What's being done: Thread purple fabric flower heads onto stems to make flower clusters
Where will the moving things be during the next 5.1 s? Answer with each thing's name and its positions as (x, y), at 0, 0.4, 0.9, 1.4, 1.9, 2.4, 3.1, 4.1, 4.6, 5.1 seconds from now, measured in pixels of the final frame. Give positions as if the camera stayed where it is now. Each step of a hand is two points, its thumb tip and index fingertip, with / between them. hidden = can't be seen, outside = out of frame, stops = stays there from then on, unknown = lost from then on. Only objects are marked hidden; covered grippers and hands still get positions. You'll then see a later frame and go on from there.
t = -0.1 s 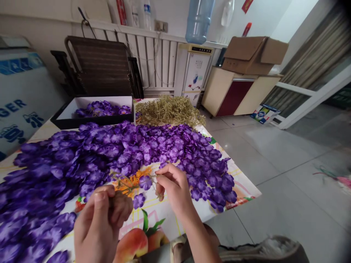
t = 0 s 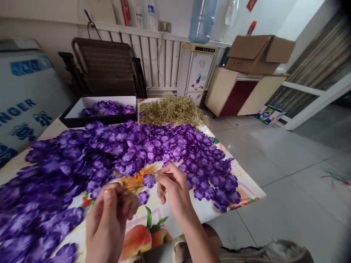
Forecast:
green branched plastic stem: (140, 187) (130, 196) (113, 205) (129, 214) (145, 205) (148, 205) (174, 180) (135, 198) (134, 222) (137, 226)
small green plastic stem: (161, 187) (155, 186) (151, 196) (157, 196) (174, 186) (173, 197) (206, 183) (175, 168) stops
small purple fabric flower head: (149, 180) (149, 180) (149, 180) (149, 180) (149, 180) (149, 180) (149, 180) (151, 184) (156, 178) (142, 203)
left hand: (117, 184)/(125, 192) (114, 197)/(120, 210) (111, 211)/(116, 210) (126, 214)/(129, 209) (135, 213)/(150, 209) (151, 208)/(153, 223) (172, 187)/(178, 172) (123, 204)/(131, 204) (134, 202)/(132, 210) (142, 203)/(140, 212)
right hand: (160, 176)/(159, 178) (150, 175)/(154, 190) (140, 184)/(138, 197) (139, 185)/(145, 197) (155, 176)/(160, 190) (154, 190)/(161, 203) (192, 174)/(194, 181) (152, 189)/(149, 184) (153, 180)/(156, 188) (141, 203)/(151, 210)

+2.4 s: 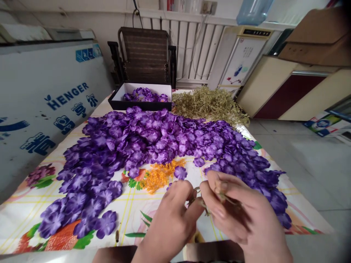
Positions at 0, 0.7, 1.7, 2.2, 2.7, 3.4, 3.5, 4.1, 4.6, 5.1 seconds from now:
green branched plastic stem: (199, 199) (223, 179) (172, 185) (174, 210) (181, 216) (181, 205) (181, 202) (175, 209) (178, 211) (175, 204)
small green plastic stem: (224, 197) (257, 190) (210, 163) stops
small purple fabric flower head: (180, 172) (180, 172) (180, 174) (191, 170) (185, 193) (185, 180) (184, 178) (183, 187) (179, 190) (178, 182)
left hand: (196, 201)/(197, 218) (213, 183)/(219, 169) (163, 187)/(170, 189) (176, 189)/(172, 196) (187, 194)/(182, 201) (184, 182)/(181, 191) (183, 181)/(179, 190) (180, 185)/(180, 193) (182, 187)/(179, 197) (176, 186)/(177, 191)
right hand: (217, 186)/(229, 204) (252, 177)/(256, 186) (182, 178)/(180, 173) (190, 171)/(193, 180) (186, 193)/(198, 204) (188, 185)/(198, 198) (187, 185)/(188, 183) (186, 182)/(186, 184) (179, 186)/(183, 188) (176, 186)/(175, 186)

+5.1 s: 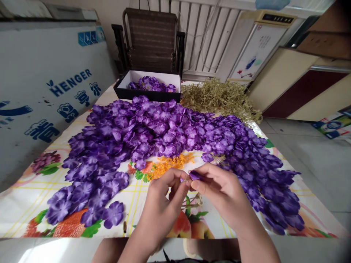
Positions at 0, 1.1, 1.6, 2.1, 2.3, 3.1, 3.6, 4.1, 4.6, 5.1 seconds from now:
green branched plastic stem: (192, 200) (200, 200) (202, 209) (205, 194) (212, 204) (197, 207) stops
small purple fabric flower head: (194, 176) (206, 184) (207, 192) (212, 175) (213, 183) (205, 199) stops
small purple fabric flower head: (207, 157) (207, 157) (207, 157) (207, 157) (207, 157) (197, 155) (197, 177) (204, 174) (204, 183) (204, 167)
small purple fabric flower head: (181, 186) (181, 186) (181, 186) (181, 186) (181, 186) (181, 186) (184, 170) (178, 185) stops
left hand: (189, 180)/(190, 186) (190, 192)/(195, 205) (191, 196)/(199, 208) (203, 202)/(208, 202) (204, 209)/(206, 215) (188, 171)/(190, 170) (185, 164)/(184, 170) (191, 170)/(195, 170) (182, 175)/(184, 181) (118, 179)/(122, 172)
right hand: (190, 181)/(189, 180) (208, 187)/(218, 196) (200, 194)/(217, 202) (207, 180)/(218, 187) (211, 186)/(218, 193) (202, 154)/(199, 150) (199, 167)/(195, 154) (210, 171)/(205, 155) (203, 184)/(198, 177) (200, 171)/(201, 162)

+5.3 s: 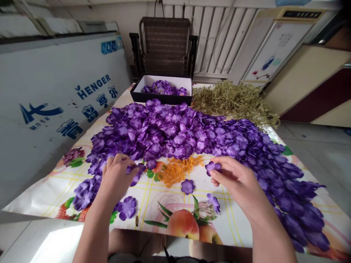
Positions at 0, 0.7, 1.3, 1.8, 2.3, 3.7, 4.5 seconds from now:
small purple fabric flower head: (213, 168) (201, 205) (224, 213) (223, 192) (216, 176) (226, 178) (235, 187)
large purple fabric flower head: (136, 171) (165, 177) (186, 190) (194, 181) (194, 176) (200, 176) (197, 182)
left hand: (137, 166)/(137, 168) (169, 170)/(159, 185) (188, 178)/(181, 195) (194, 166)/(189, 183) (195, 162)/(186, 175) (198, 161)/(192, 177) (197, 167)/(187, 181)
right hand: (209, 170)/(210, 164) (194, 206)/(197, 204) (219, 212)/(220, 211) (218, 190)/(220, 191) (224, 179)/(223, 180) (220, 179)/(222, 176) (231, 188)/(231, 185)

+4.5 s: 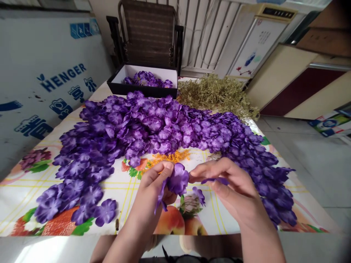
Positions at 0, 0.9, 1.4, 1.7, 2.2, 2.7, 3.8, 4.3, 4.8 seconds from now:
small purple fabric flower head: (215, 181) (202, 179) (203, 172) (204, 170) (211, 159) (194, 175) (190, 172) stops
large purple fabric flower head: (178, 179) (177, 178) (176, 174) (177, 174) (182, 172) (160, 191) (170, 185) (174, 176) (177, 183)
left hand: (178, 162)/(168, 178) (178, 161)/(171, 176) (176, 160)/(168, 174) (175, 158)/(167, 177) (170, 154)/(163, 173) (156, 178)/(158, 181) (166, 167)/(169, 163) (175, 174)/(171, 159) (176, 182)/(166, 166)
right hand: (211, 182)/(210, 179) (200, 177)/(198, 179) (203, 171)/(201, 173) (204, 169)/(201, 169) (212, 159)/(209, 160) (200, 173)/(200, 176) (172, 183)/(171, 185) (179, 173)/(177, 172) (183, 180)/(179, 182)

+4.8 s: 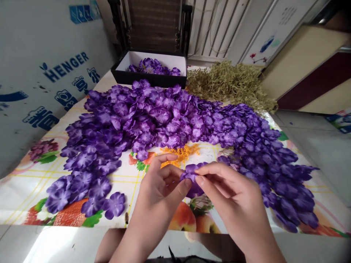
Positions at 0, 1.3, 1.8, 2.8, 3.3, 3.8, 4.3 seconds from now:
large purple fabric flower head: (192, 179) (178, 162) (185, 174) (185, 160) (192, 164) (198, 174) (204, 173)
left hand: (191, 178)/(178, 160) (174, 160)/(164, 150) (179, 172)/(169, 162) (186, 161)/(176, 153) (191, 163)/(182, 155) (196, 180)/(195, 167) (204, 178)/(204, 168)
right hand: (199, 176)/(195, 178) (205, 152)/(202, 155) (209, 159)/(201, 159) (191, 162)/(191, 166) (201, 167)/(201, 171) (206, 180)/(207, 186) (209, 177)/(209, 172)

